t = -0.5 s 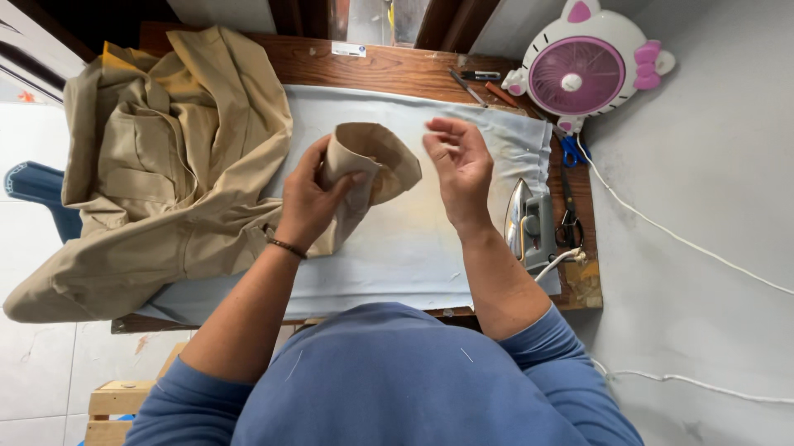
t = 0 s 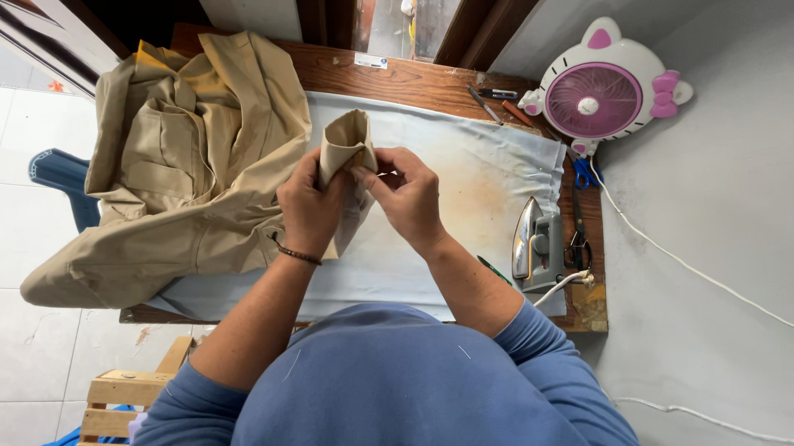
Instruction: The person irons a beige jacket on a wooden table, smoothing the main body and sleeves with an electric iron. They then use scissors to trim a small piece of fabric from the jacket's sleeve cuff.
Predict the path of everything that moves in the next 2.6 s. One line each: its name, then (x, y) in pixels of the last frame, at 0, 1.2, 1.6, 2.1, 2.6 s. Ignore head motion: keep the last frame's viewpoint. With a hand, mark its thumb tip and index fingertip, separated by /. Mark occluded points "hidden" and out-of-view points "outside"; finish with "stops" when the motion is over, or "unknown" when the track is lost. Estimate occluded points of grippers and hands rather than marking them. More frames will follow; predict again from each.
beige jacket: (198, 173) (218, 173) (229, 172) (235, 209) (241, 216)
left hand: (347, 165)/(331, 147) (453, 146)/(452, 129) (406, 160)/(414, 140) (288, 290)/(296, 285) (348, 270)/(332, 242)
right hand: (359, 169)/(370, 155) (479, 152)/(500, 106) (559, 145)/(572, 126) (553, 169)/(560, 156) (544, 168)/(548, 159)

